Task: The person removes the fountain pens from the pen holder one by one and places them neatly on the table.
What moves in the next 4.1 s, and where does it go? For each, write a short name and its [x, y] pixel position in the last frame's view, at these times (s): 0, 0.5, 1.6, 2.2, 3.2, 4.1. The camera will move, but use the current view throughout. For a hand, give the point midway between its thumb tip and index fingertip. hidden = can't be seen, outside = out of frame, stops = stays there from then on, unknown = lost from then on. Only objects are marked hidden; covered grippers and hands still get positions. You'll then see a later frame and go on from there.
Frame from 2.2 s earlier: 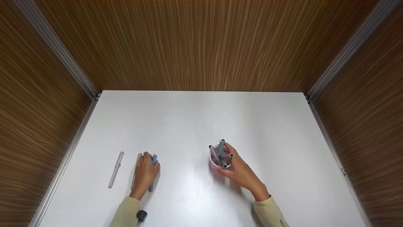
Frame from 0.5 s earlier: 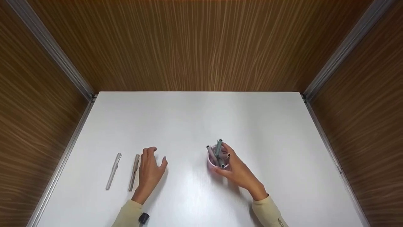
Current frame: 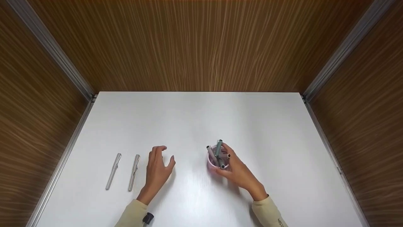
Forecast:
left hand: [174, 151] [186, 152] [206, 150] [211, 150] [216, 149] [215, 147]

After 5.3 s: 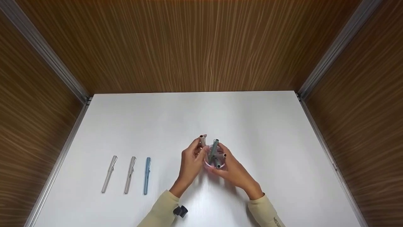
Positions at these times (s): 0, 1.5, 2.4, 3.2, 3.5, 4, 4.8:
pale pink fountain pen: [204, 146] [179, 147] [169, 164] [163, 175] stops
left hand: [211, 140] [187, 140] [175, 155] [169, 166] [169, 166] [168, 165] [168, 163]

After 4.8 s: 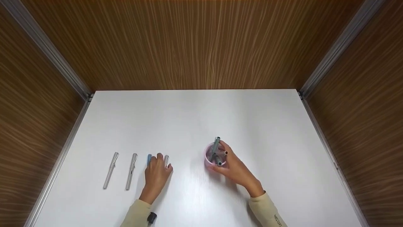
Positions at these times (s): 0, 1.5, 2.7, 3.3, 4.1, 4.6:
green fountain pen: [218, 160] [218, 160] [218, 160] [217, 159] [213, 155] [212, 153]
left hand: [169, 160] [196, 157] [221, 161] [224, 159] [219, 152] [217, 148]

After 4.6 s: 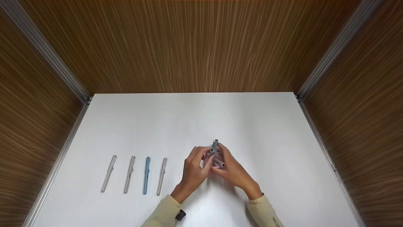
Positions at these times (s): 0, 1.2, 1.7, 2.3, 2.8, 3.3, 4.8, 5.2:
green fountain pen: [210, 156] [195, 143] [187, 161] [180, 177] [177, 181] [176, 179] hidden [176, 178]
left hand: [216, 151] [202, 140] [194, 148] [188, 161] [184, 165] [183, 164] [198, 154] [209, 150]

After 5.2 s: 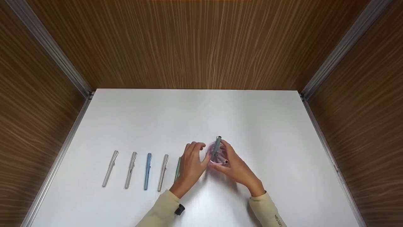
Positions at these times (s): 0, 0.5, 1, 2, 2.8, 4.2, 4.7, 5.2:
green fountain pen: [216, 148] [216, 148] [216, 147] [214, 150] [211, 141] [196, 154] [193, 167] [192, 175]
left hand: [210, 148] [216, 146] [222, 144] [222, 144] [219, 134] [202, 138] [198, 149] [198, 158]

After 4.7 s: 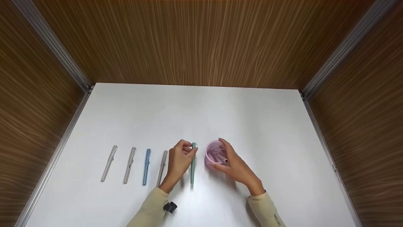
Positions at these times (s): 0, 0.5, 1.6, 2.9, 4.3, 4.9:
green fountain pen: [193, 164] [191, 172] [189, 173] hidden [190, 171] [190, 171]
left hand: [198, 146] [198, 155] [197, 158] [218, 153] [228, 151] [224, 146]

